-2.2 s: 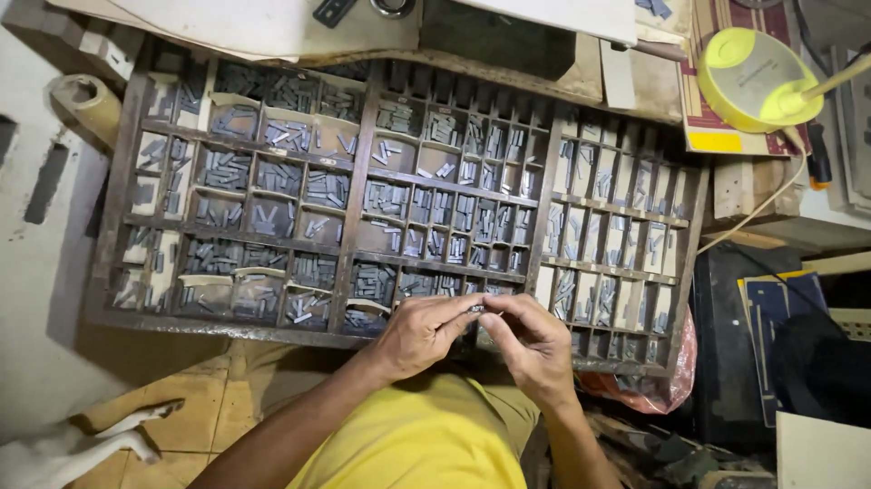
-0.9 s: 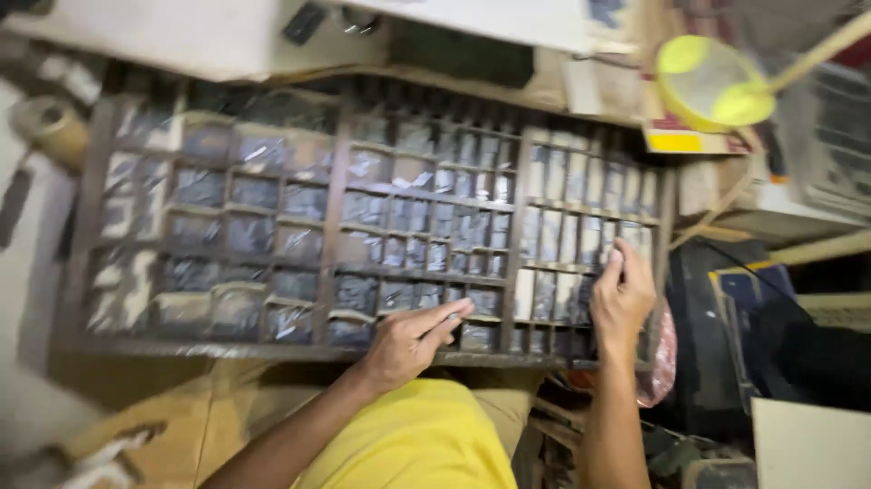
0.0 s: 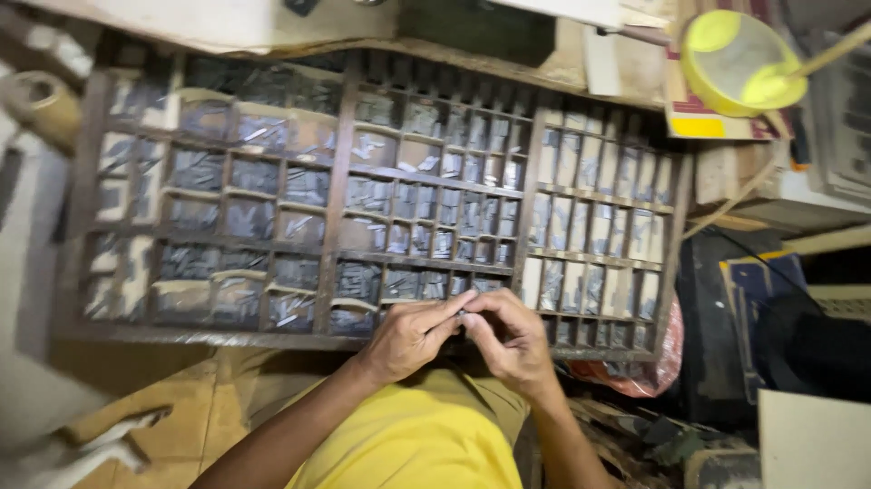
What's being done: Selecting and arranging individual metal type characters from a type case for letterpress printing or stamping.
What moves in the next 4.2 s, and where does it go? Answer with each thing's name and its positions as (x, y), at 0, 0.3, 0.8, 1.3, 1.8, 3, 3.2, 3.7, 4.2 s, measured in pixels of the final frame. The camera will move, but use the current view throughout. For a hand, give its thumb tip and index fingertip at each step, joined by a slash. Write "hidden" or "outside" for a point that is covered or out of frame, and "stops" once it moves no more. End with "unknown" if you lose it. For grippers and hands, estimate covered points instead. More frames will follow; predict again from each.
small bunch of metal type: (461, 314) (467, 314) (458, 311) (460, 307) (457, 312) (462, 325) (464, 333) (457, 310) (454, 316)
single metal type piece: (467, 315) (539, 299) hidden hidden hidden hidden hidden hidden hidden
left hand: (457, 315)/(476, 289) (468, 328)/(477, 294) (462, 323)/(470, 286) (460, 313)/(472, 287) (460, 319)/(468, 286) (461, 332)/(466, 317) (460, 337)/(467, 323) (451, 316)/(463, 303) (459, 324)/(461, 297)
right hand: (466, 317)/(466, 308) (541, 304)/(538, 299) (666, 202)/(660, 198) (511, 288)/(509, 285) (466, 311)/(462, 311) (426, 270)/(416, 254) (403, 271)/(394, 266) (465, 250)/(459, 246) (468, 327)/(463, 309)

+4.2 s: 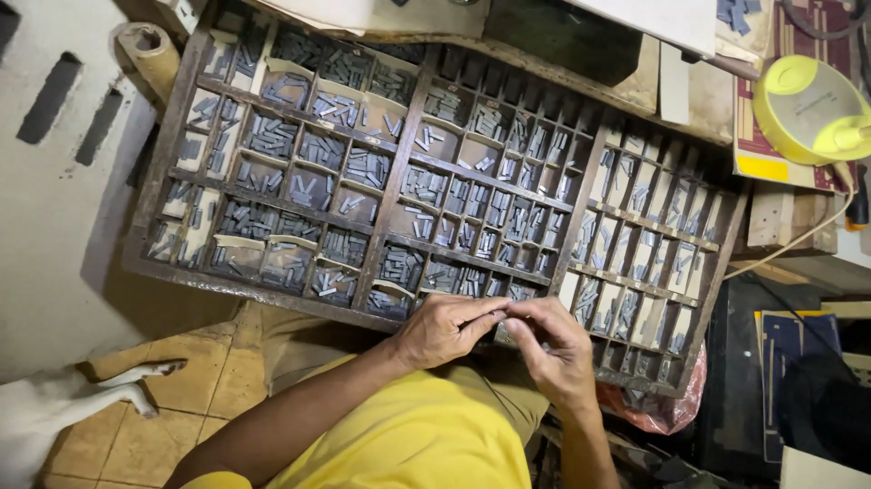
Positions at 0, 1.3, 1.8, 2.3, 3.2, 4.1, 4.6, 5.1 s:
left hand: (502, 322)/(508, 296) (462, 330)/(474, 310) (352, 349)/(344, 352) (327, 341)/(303, 363) (335, 346)/(319, 356) (354, 341)/(362, 319) (347, 322)/(357, 304) (323, 311)/(316, 278)
right hand: (511, 327)/(509, 309) (695, 252)/(690, 241) (532, 242)/(521, 241) (415, 301)/(413, 293) (394, 313)/(389, 301) (411, 321)/(408, 317) (407, 284)/(405, 271) (394, 273)/(396, 268)

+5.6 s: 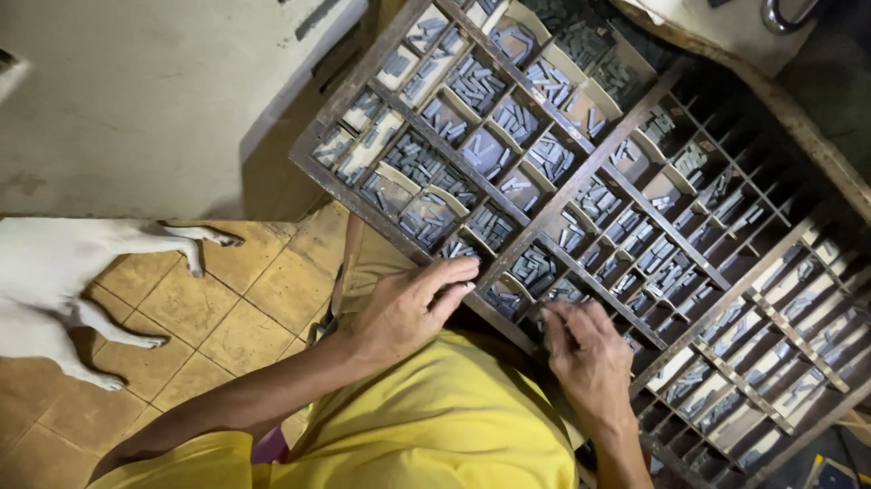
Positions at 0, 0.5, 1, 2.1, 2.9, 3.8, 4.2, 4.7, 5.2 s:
short row of metal type: (471, 283) hidden hidden (427, 248) (485, 292) (438, 264) (444, 271) (462, 292) (458, 281)
left hand: (467, 288)/(474, 262) (468, 295)/(488, 290) (466, 349)/(438, 347) (419, 257)/(428, 225) (450, 306)/(479, 294) (436, 271)/(448, 253) (438, 280)/(442, 257) (461, 302)/(461, 263) (455, 285)/(449, 258)
right hand: (548, 318)/(549, 308) (539, 331)/(543, 320) (494, 292)/(497, 281) (457, 263)/(471, 246) (485, 317)/(480, 304) (473, 264)/(480, 260) (501, 287)/(489, 268) (510, 283)/(504, 283) (496, 275)/(488, 280)

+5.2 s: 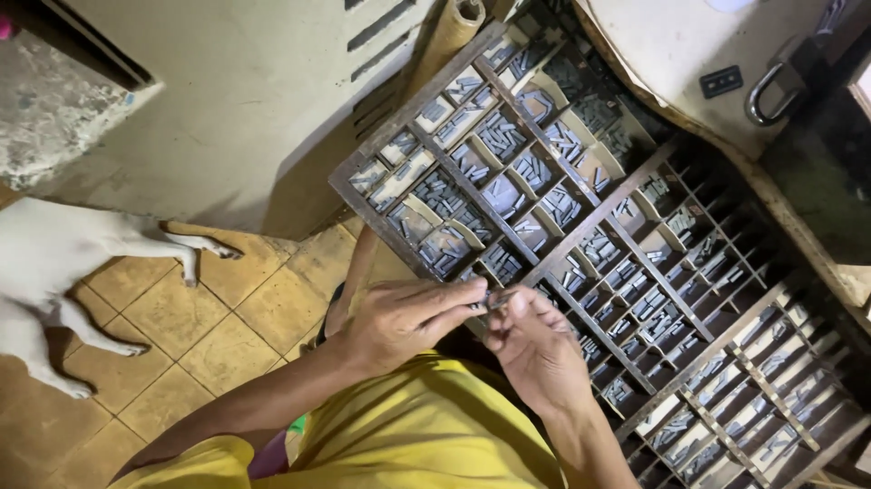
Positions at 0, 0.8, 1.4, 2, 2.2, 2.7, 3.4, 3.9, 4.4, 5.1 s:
short row of metal type: (479, 306) (428, 250) (471, 291) (463, 288) (448, 275) (456, 287) (452, 272) (482, 315) (483, 312) (457, 275)
left hand: (473, 310)/(476, 284) (426, 254)/(429, 240) (447, 295)/(473, 281) (447, 293)/(474, 272) (437, 286)/(454, 263) (447, 287)/(463, 270) (445, 275)/(458, 269) (476, 314)/(497, 297) (479, 320)/(491, 289) (453, 282)/(457, 272)
right hand: (513, 304)/(505, 308) (519, 310)/(508, 314) (490, 304)/(489, 294) (490, 304)/(484, 283) (473, 300)/(470, 296) (470, 298)/(475, 287) (471, 308)/(471, 297) (518, 316)/(526, 310) (512, 324)/(508, 293) (494, 313)/(498, 289)

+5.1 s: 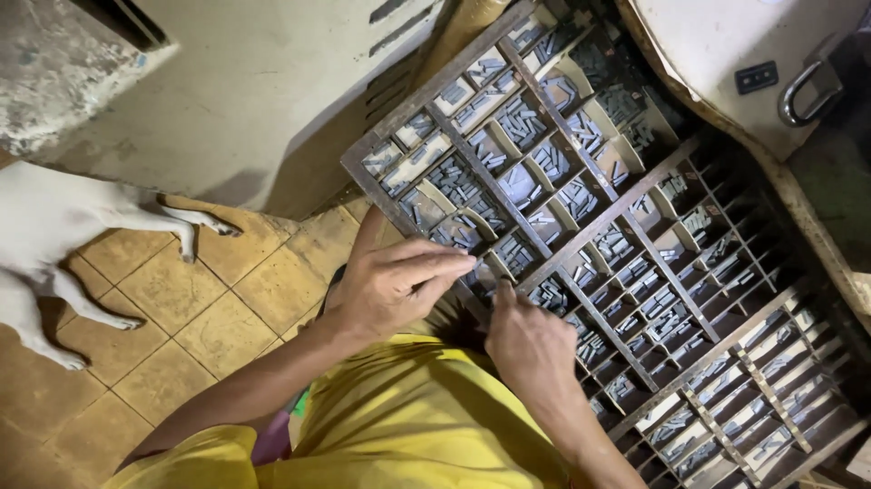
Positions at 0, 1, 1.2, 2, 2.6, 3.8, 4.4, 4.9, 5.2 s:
short row of metal type: (471, 265) (476, 271) (482, 281) (482, 285) (489, 290) (450, 242) (472, 260) (460, 265) (475, 284)
single metal type piece: hidden hidden hidden hidden hidden hidden hidden (480, 269) (517, 295)
left hand: (465, 271)/(471, 261) (463, 270)/(479, 272) (469, 282)/(488, 279) (480, 291)/(495, 273) (490, 305)/(499, 278) (447, 251)/(453, 232) (461, 264)/(474, 264) (459, 266)/(476, 255) (475, 286)/(496, 264)
right hand: (502, 303)/(506, 278) (488, 299)/(489, 297) (497, 305)/(497, 301) (509, 295)/(503, 292) (519, 306)/(507, 291) (511, 303)/(511, 298) (500, 280)/(505, 281) (477, 293)/(477, 283) (522, 305)/(524, 286)

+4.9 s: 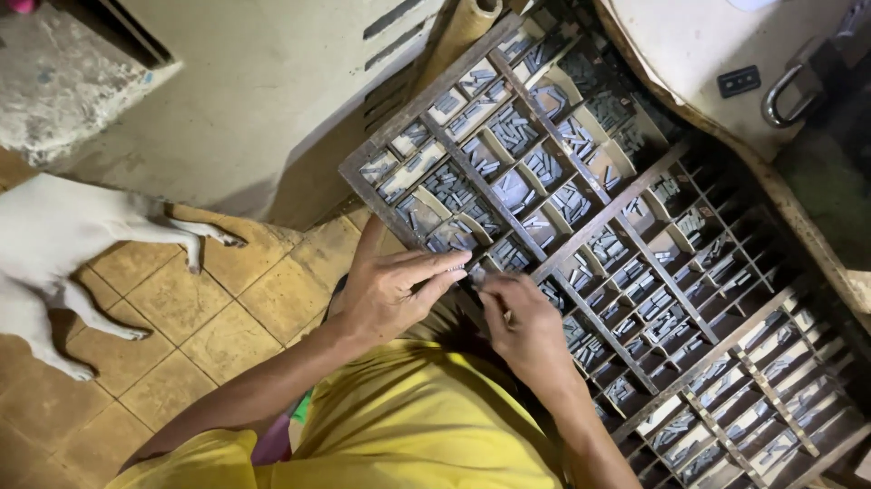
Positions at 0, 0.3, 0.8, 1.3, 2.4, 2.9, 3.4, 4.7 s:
short row of metal type: (456, 269) (470, 287) (489, 306) (477, 255) (434, 250) (456, 289) (512, 324) (433, 295)
single metal type piece: (476, 274) (513, 299) (508, 299) hidden hidden hidden hidden hidden
left hand: (455, 270)/(471, 259) (470, 289)/(489, 267) (486, 308)/(504, 287) (480, 263)/(489, 235) (426, 260)/(433, 244) (456, 296)/(465, 265) (505, 329)/(525, 295) (422, 302)/(437, 292)
right hand: (474, 297)/(474, 287) (518, 309)/(520, 291) (505, 305)/(511, 299) (504, 280)/(512, 239) (494, 304)/(492, 312) (563, 335)/(562, 316) (546, 328)/(543, 313) (490, 278)/(485, 277)

